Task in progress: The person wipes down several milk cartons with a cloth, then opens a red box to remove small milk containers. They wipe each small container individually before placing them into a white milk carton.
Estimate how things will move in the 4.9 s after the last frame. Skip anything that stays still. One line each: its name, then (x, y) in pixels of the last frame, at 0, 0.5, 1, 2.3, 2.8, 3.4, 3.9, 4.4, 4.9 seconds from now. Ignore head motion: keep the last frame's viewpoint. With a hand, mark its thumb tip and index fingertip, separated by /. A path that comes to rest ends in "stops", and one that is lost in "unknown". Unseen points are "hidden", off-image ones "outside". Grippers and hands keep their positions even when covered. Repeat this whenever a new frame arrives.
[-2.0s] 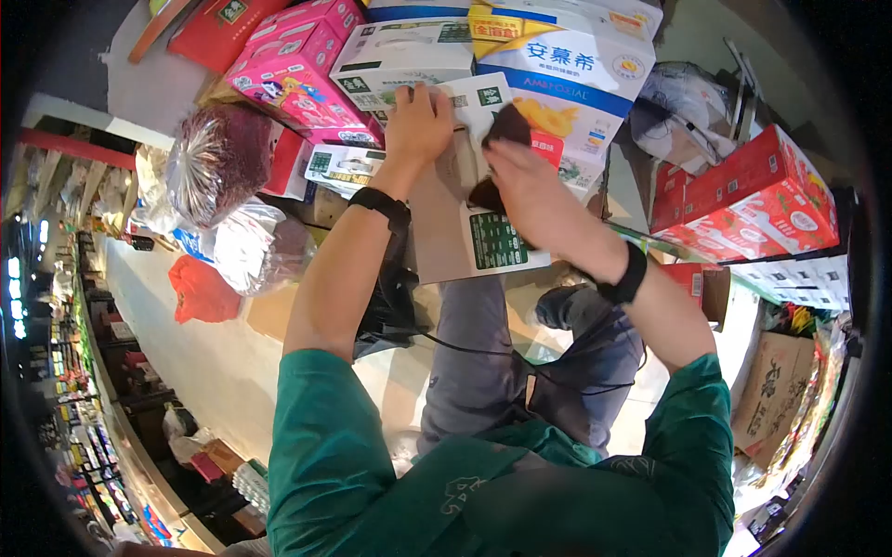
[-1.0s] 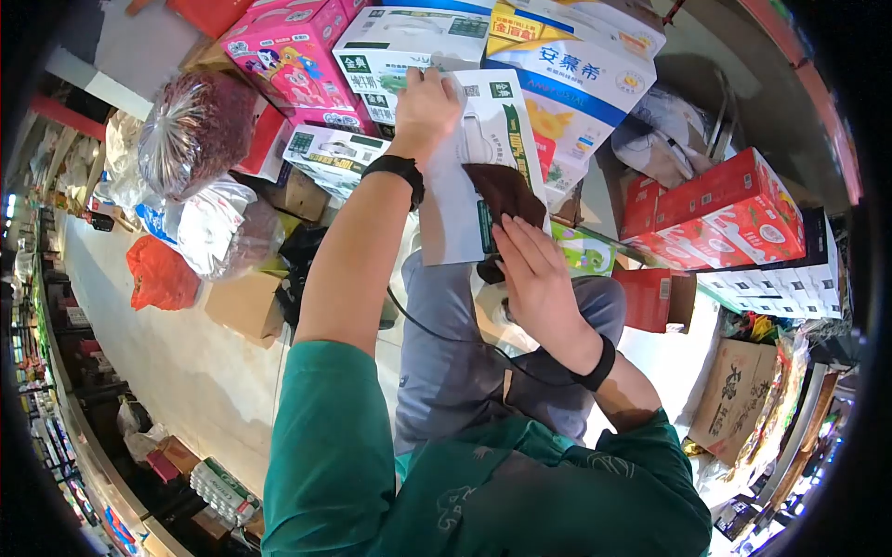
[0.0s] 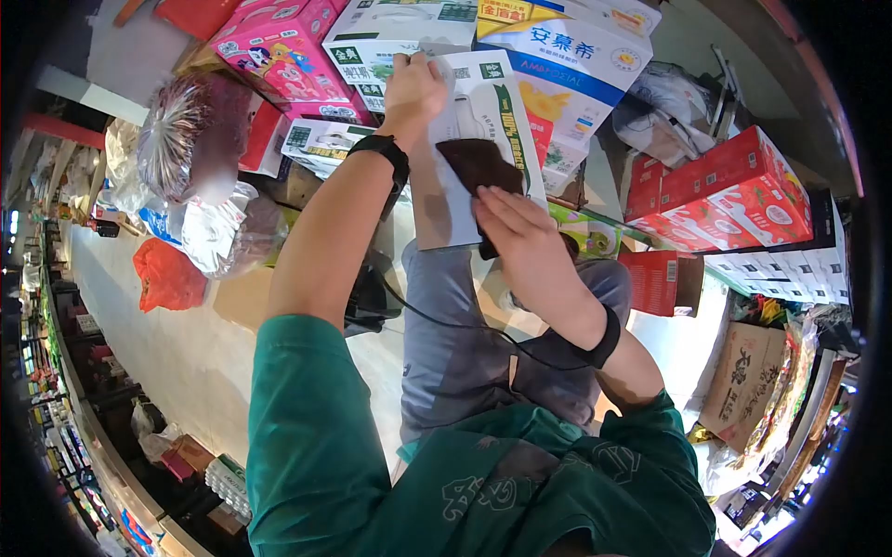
white and green milk carton: (468, 149) (468, 151) (465, 155) (488, 156) (519, 140) (509, 156) (506, 153) (495, 151) (474, 157)
dark brown cloth: (482, 174) (522, 189) (537, 227) (496, 265) (508, 279) (563, 199) (562, 159) (558, 216) (540, 132)
left hand: (433, 64)/(421, 61) (433, 63)/(425, 61) (434, 65)/(424, 61) (483, 92)/(479, 107) (506, 97)/(474, 123) (516, 126)/(499, 139) (515, 127)/(495, 138) (515, 122)/(492, 130) (505, 130)/(490, 134)
right hand: (501, 241)/(482, 210) (536, 235)/(528, 204) (561, 228)/(549, 208) (513, 247)/(499, 241) (522, 262)/(514, 250) (566, 207)/(569, 184) (572, 146)/(566, 127) (557, 223)/(562, 198) (567, 142)/(565, 116)

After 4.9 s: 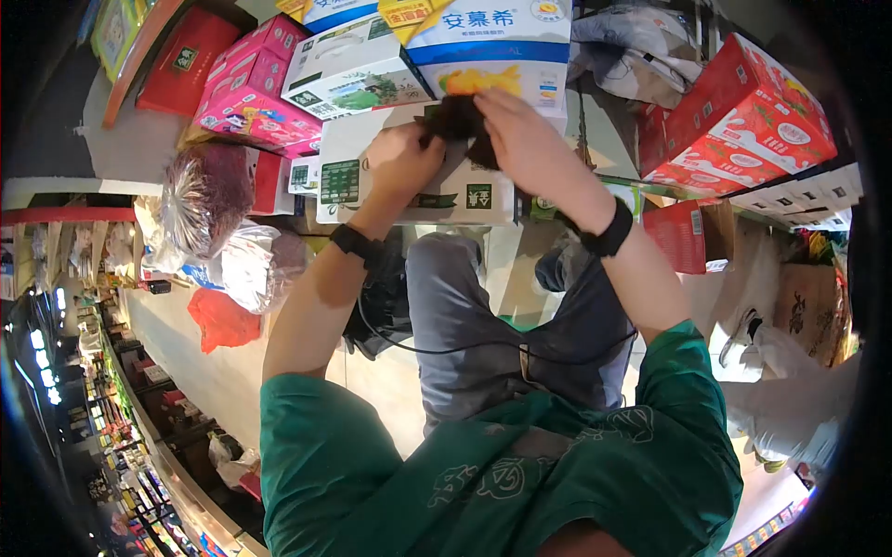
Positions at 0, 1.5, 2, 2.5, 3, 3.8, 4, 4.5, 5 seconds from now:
white and green milk carton: (415, 167) (422, 160) (425, 157) (418, 161) (420, 160) (424, 155) (429, 155) (446, 151) (450, 146)
dark brown cloth: (460, 125) (475, 173) (459, 187) (470, 127) (480, 172) (500, 248) (508, 242) (551, 159) (518, 161)
left hand: (436, 132)/(426, 139) (437, 119)/(434, 120) (438, 121)/(430, 131) (438, 113)/(427, 127) (440, 117)/(429, 133) (438, 118)/(425, 134) (439, 113)/(427, 127) (435, 110)/(407, 124) (453, 116)/(438, 109)
right hand: (492, 125)/(481, 99) (490, 150)/(466, 127) (464, 222)/(472, 166) (475, 111)/(471, 88) (490, 159)/(485, 131) (512, 223)/(505, 211) (522, 210)/(507, 205) (561, 152)/(549, 139) (538, 154)/(555, 147)

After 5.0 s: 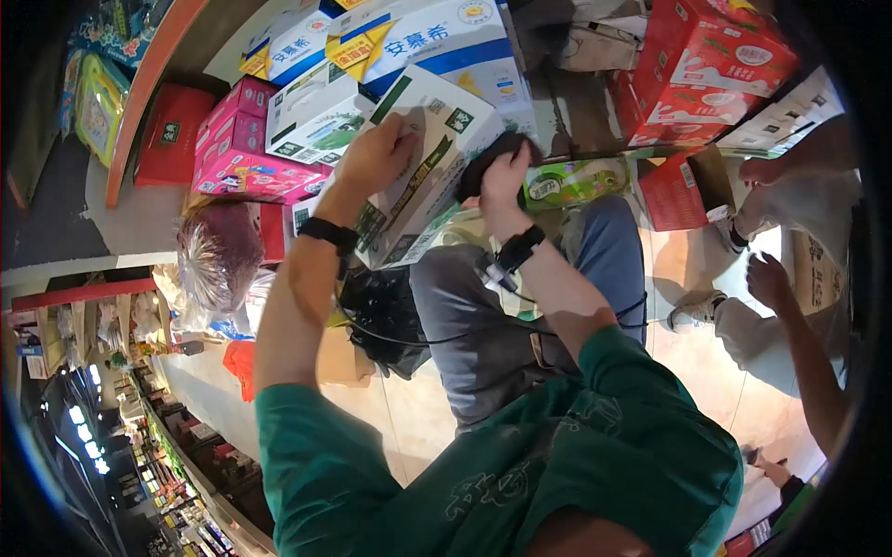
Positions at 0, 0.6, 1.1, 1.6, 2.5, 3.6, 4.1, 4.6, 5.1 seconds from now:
white and green milk carton: (418, 164) (406, 164) (408, 163) (407, 162) (386, 179) (407, 167) stops
dark brown cloth: (491, 162) (463, 158) (484, 147) (412, 263) (424, 153) (344, 210) (340, 208) (342, 227) (375, 233)
left hand: (413, 137)/(399, 133) (337, 202)/(324, 183) (333, 199)/(321, 179) (333, 199)/(322, 179) (329, 200)/(320, 183) (328, 192)/(319, 186) (387, 219)/(367, 197) (313, 223)/(310, 204) (358, 234)/(359, 219)
right hand: (506, 150)/(522, 138) (454, 191)/(458, 154) (472, 168)/(481, 137) (422, 271)/(403, 265) (403, 119)/(402, 100) (404, 111)/(397, 81) (404, 111)/(397, 82) (406, 100)/(398, 74) (407, 100)/(398, 75)

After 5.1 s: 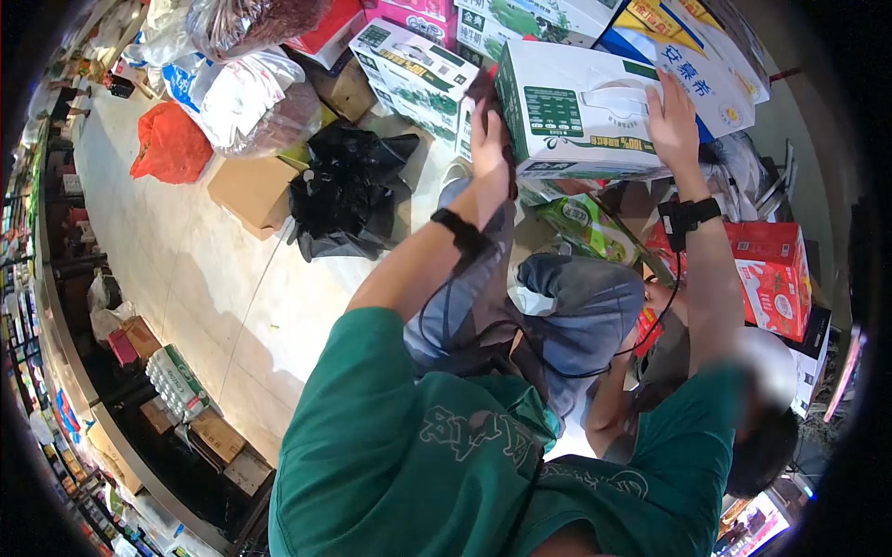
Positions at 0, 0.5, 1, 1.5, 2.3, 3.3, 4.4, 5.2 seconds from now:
white and green milk carton: (578, 111) (593, 115) (606, 119) (601, 162) (598, 157) (603, 170) stops
dark brown cloth: (496, 125) (509, 105) (482, 118) (421, 142) (564, 91) (556, 132) (506, 173) (554, 269)
left hand: (489, 110)/(488, 97) (489, 62)/(493, 49) (463, 83)/(478, 78) (394, 109)/(423, 104) (580, 63)/(588, 57) (576, 104)/(585, 96) (514, 162)/(520, 169) (548, 216)/(571, 220)
right hand: (652, 91)/(661, 69) (640, 99)/(641, 89) (618, 68)/(630, 97) (603, 147)/(625, 156) (630, 88)/(626, 76) (619, 93)/(620, 80) (623, 86)/(621, 75) (624, 84)/(624, 76)

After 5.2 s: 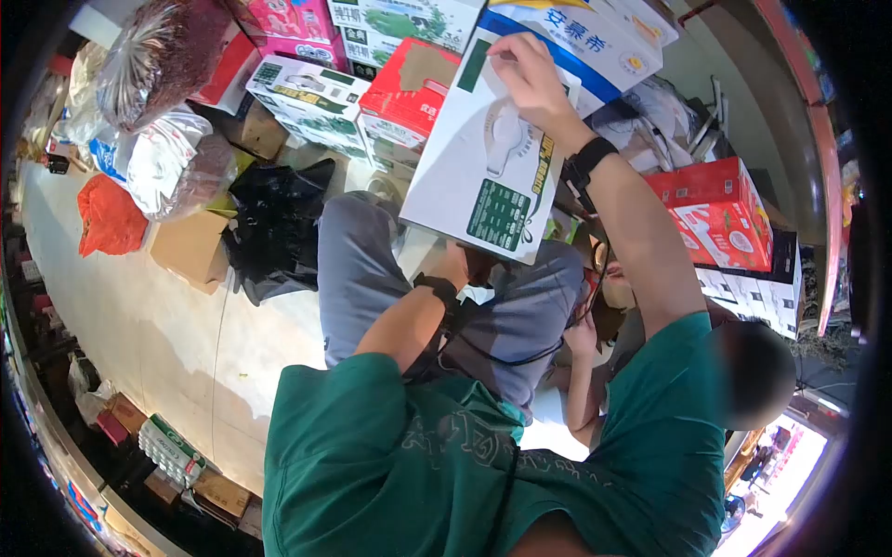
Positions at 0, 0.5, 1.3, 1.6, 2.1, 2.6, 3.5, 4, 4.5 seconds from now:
white and green milk carton: (491, 150) (490, 148) (490, 146) (493, 147) (611, 219) (628, 183) (621, 169) (616, 181) (603, 217)
dark brown cloth: (478, 265) (402, 173) (464, 265) (437, 261) (363, 134) (448, 69) stops
left hand: (460, 213)/(486, 211) (388, 169)/(411, 164) (445, 208)/(476, 213) (421, 205)/(453, 206) (335, 96)/(367, 91) (471, 88)/(479, 67) (466, 91)/(472, 70) stops
right hand: (496, 62)/(496, 54) (496, 64)/(496, 57) (499, 71)/(502, 71) (491, 163)/(527, 154) (626, 184)/(642, 207) (638, 166)/(648, 185) (636, 151)/(649, 170) (631, 173)/(636, 187) (599, 208)/(610, 215)

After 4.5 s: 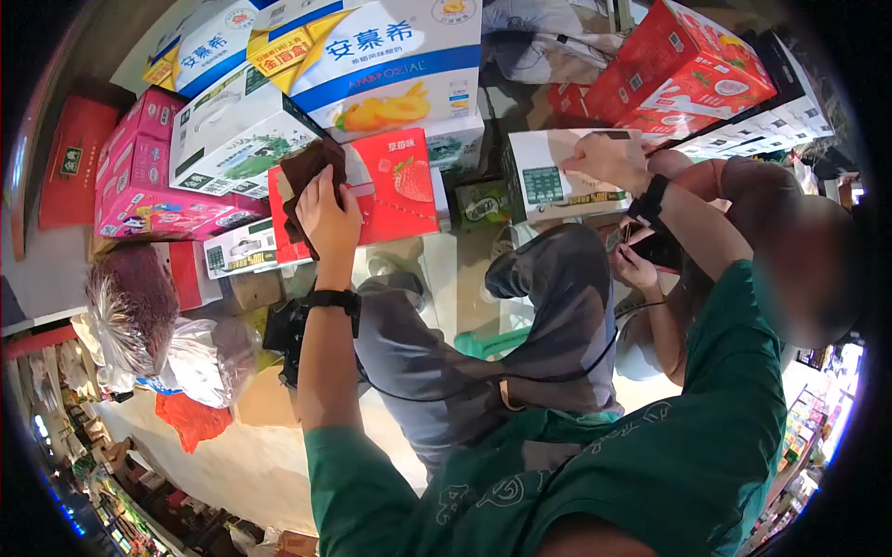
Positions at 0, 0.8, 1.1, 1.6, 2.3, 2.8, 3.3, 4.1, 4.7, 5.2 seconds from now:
white and green milk carton: (574, 174) (534, 133) (527, 119) (521, 123) (523, 133) stops
dark brown cloth: (309, 181) (316, 171) (320, 173) (319, 170) (309, 178) (376, 204) (390, 214) (415, 219) (380, 155) (418, 181)
left hand: (342, 187)/(330, 166) (344, 190)/(332, 168) (341, 192)/(330, 170) (341, 192)/(330, 169) (342, 190)/(331, 168) (379, 199)/(366, 169) (287, 218)/(266, 205) (287, 265)/(258, 239) (339, 286)/(307, 210) (335, 273)/(314, 233)
right hand: (562, 172)/(580, 167) (525, 138)/(540, 129) (516, 119)/(528, 112) (515, 128)/(524, 116) (477, 153)/(481, 138) (398, 254)/(386, 185) (407, 222)/(411, 198) (427, 241)/(432, 211) (398, 149)/(404, 122) (415, 177)/(410, 156)

